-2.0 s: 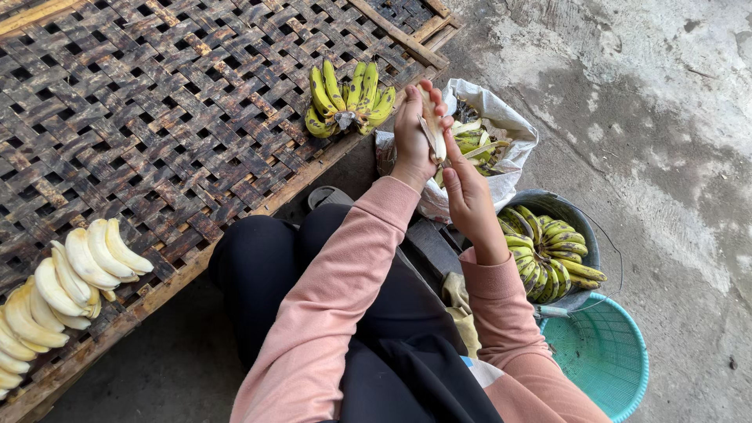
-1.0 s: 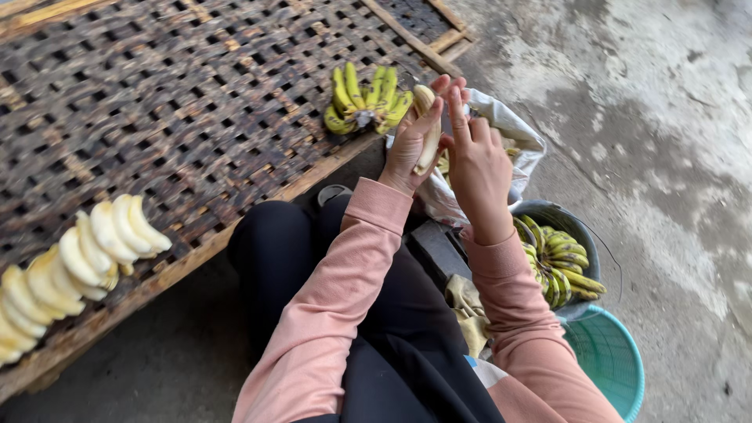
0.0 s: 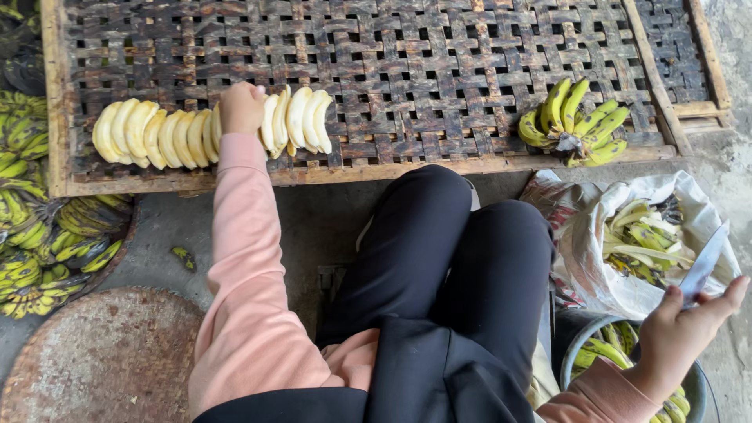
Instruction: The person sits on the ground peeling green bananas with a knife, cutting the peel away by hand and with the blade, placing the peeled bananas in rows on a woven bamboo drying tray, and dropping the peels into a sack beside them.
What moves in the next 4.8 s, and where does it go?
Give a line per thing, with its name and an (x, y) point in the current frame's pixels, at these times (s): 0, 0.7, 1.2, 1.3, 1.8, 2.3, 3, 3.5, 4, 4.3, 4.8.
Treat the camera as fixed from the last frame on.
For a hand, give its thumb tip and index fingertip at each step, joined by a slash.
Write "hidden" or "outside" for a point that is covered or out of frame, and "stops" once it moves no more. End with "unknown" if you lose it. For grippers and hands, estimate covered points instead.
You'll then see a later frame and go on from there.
kitchen knife: (701, 270) (672, 328) (641, 308) (639, 306) (711, 250) (697, 216) (657, 250) (743, 188) (688, 265) (674, 223) outside
small banana: (604, 153) (598, 147) (610, 119) (606, 103) (715, 202) (717, 208) (702, 175) (695, 203) (656, 140) (654, 176) (678, 210)
left hand: (263, 84)/(254, 86) (558, 166)/(585, 137) (581, 130)/(599, 99) (591, 118)/(583, 85) (666, 202)/(700, 177) (666, 206)/(711, 194) (672, 176)/(703, 150) (672, 209)/(679, 184) (626, 125)/(634, 110) (645, 152)/(651, 148) (662, 190)/(685, 192)
right hand: (672, 295)/(738, 290) (650, 344)/(711, 343) (619, 325)/(670, 319) (617, 323)/(669, 317) (708, 261)/(751, 234) (675, 239)/(723, 226) (693, 235)/(660, 231) (699, 189)/(706, 187) (695, 240)/(686, 237) (647, 214)/(666, 203) (742, 212)/(733, 214)

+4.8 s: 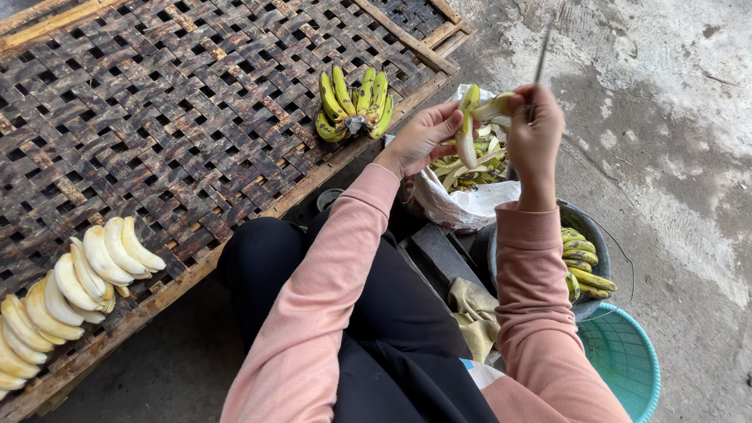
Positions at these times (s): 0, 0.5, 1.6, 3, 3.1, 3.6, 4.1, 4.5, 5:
kitchen knife: (539, 76) (505, 119) (536, 120) (519, 117) (521, 123) (495, 169) (421, 156) (423, 157) (430, 152)
small banana: (468, 127) (471, 114) (477, 126) (462, 127) (439, 118) (413, 112) (413, 124) (416, 125) (426, 130)
left hand: (458, 114)/(476, 103) (474, 131)/(472, 99) (470, 118)/(477, 94) (456, 100)/(465, 107) (428, 89)/(445, 99) (391, 81)/(408, 74) (390, 88)/(407, 88) (391, 89)/(408, 87) (406, 97)/(421, 97)
right hand: (517, 95)/(514, 99) (485, 123)/(488, 113) (515, 109)/(515, 101) (487, 120)/(492, 121) (489, 129)/(495, 130) (484, 145)/(495, 118) (432, 179)/(431, 143) (434, 180)/(433, 144) (432, 164)/(434, 132)

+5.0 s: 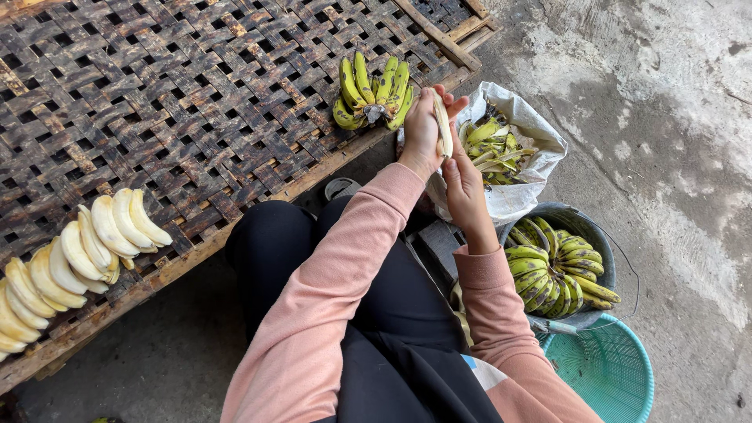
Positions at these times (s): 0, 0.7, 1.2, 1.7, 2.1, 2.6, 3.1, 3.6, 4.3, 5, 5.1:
kitchen knife: (445, 147) (430, 80) (482, 91) (545, 157) (546, 179) (551, 205) (532, 171) (456, 105) (519, 117) (474, 128) (471, 126)
small banana: (442, 125) (437, 112) (190, 194) (85, 234) hidden hidden hidden hidden hidden hidden hidden
small banana: (344, 118) (344, 118) (344, 118) (344, 118) (344, 118) (328, 87) (357, 47) (461, 103) (492, 113) (462, 85) (465, 85)
left hand: (424, 89)/(440, 90) (448, 81)/(456, 66) (164, 157)/(175, 158) (76, 218)/(63, 222) (320, 86)/(295, 56) (351, 94)/(331, 100) (375, 49)/(365, 37) (451, 124)/(449, 104) (479, 116)/(491, 98) (465, 99)/(458, 77) (467, 97)/(461, 76)
right hand: (447, 159)/(451, 127) (453, 126)/(454, 81) (482, 127)/(498, 86) (536, 185)/(559, 159) (537, 206)/(562, 180) (541, 226)/(564, 204) (522, 199)/(548, 172) (459, 132)/(489, 82) (540, 106)/(510, 112) (481, 156)/(495, 115) (477, 153)/(486, 113)

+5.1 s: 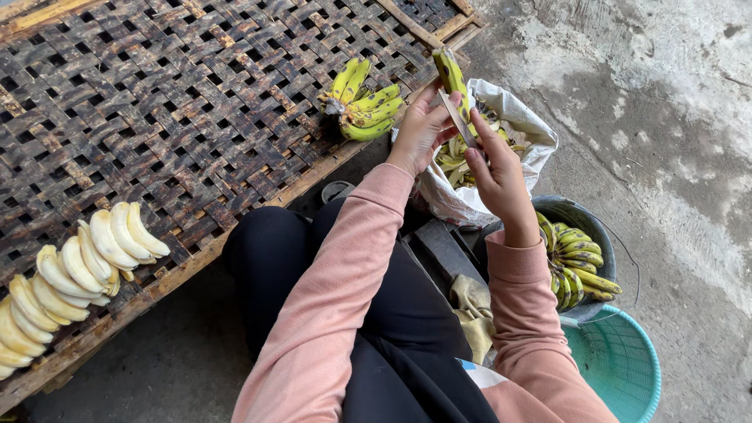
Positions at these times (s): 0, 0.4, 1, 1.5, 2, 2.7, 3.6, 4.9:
kitchen knife: (461, 125) (458, 131) (571, 99) (477, 135) (456, 110) (512, 122) (485, 128) (512, 105)
small banana: (452, 85) (457, 85) (473, 142) (467, 99) (472, 98) (462, 101) (453, 101) (471, 113)
left hand: (456, 96)/(450, 75) (457, 98)/(452, 71) (467, 142)/(483, 134) (474, 102)/(462, 79) (476, 105)/(464, 82) (468, 104)/(469, 88) (446, 101)/(451, 100) (450, 98)/(453, 93)
right hand: (468, 151)/(475, 111) (465, 157)/(470, 117) (570, 92)/(570, 62) (477, 154)/(497, 111) (465, 143)/(470, 105) (507, 117)/(516, 99) (469, 121)/(472, 120) (493, 108)/(488, 114)

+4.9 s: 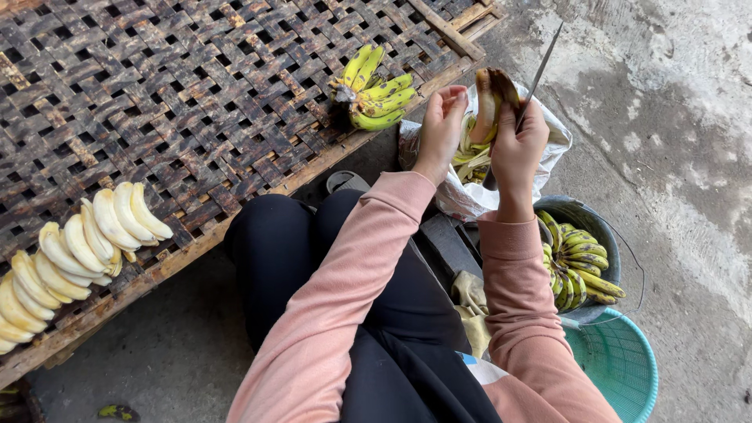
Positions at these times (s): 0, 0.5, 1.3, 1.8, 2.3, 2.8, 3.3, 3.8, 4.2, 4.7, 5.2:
kitchen knife: (526, 100) (547, 97) (463, 122) (434, 151) (433, 145) (430, 126) (428, 100) (464, 85) (495, 106) (567, 160) (561, 183)
small banana: (484, 106) (457, 80) (430, 113) (414, 100) (422, 106) (431, 114) (436, 121) (400, 111) (136, 208) (68, 242) (43, 252)
left hand: (463, 90)/(466, 85) (472, 95)/(458, 76) (405, 74)/(433, 67) (384, 57)/(409, 48) (388, 61)/(419, 56) (402, 68)/(424, 75) (415, 75)/(431, 84) (408, 54)/(429, 38) (136, 149)/(134, 144) (69, 203)/(58, 208) (355, 82)/(357, 71)
right hand: (507, 102)/(501, 108) (527, 101)/(534, 92) (456, 156)/(475, 102) (445, 176)/(445, 135) (444, 169)/(445, 126) (446, 157)/(447, 116) (447, 139)/(447, 102) (463, 99)/(431, 47) (494, 143)/(511, 97) (557, 188)/(586, 155) (549, 210)/(577, 179)

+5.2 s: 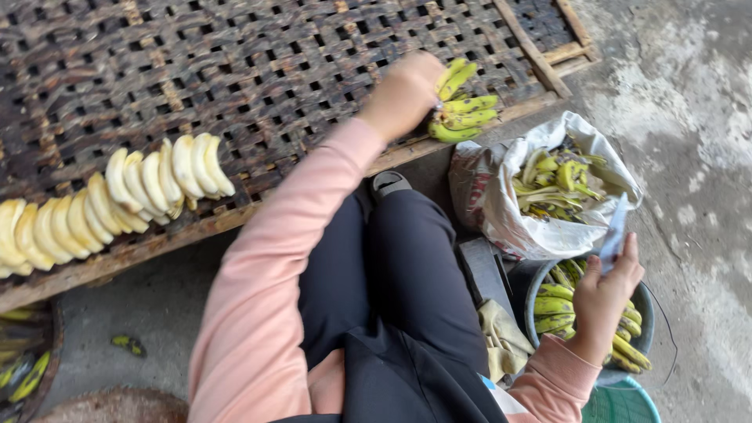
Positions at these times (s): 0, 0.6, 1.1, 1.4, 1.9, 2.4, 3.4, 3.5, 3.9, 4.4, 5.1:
kitchen knife: (613, 237) (591, 254) (589, 229) (621, 188) (590, 186) (552, 195) (604, 177) (602, 183) (576, 174) (570, 175) (584, 151)
small banana: (454, 133) (471, 112) (548, 94) (595, 149) (576, 147) (565, 132) (579, 124) (572, 113) (588, 121) (565, 114) (560, 137)
small bunch of green bananas: (461, 102) (451, 87) (451, 96) stops
left hand: (434, 88)/(440, 78) (451, 123)/(473, 103) (529, 120)/(530, 96) (570, 153)/(599, 141) (543, 161)/(574, 152) (546, 142)/(554, 108) (561, 145)/(563, 124) (557, 140)/(558, 114) (552, 143)/(569, 130) (534, 115)/(541, 87) (536, 129)/(548, 115)
right hand: (594, 260)/(633, 237) (574, 275)/(608, 254) (597, 225)/(612, 197) (611, 196)/(635, 159) (600, 184)/(582, 172) (562, 169)/(565, 175) (618, 169)/(602, 144) (622, 164)/(607, 138) (579, 177)/(584, 136) (580, 165)/(578, 145) (562, 156)/(561, 158)

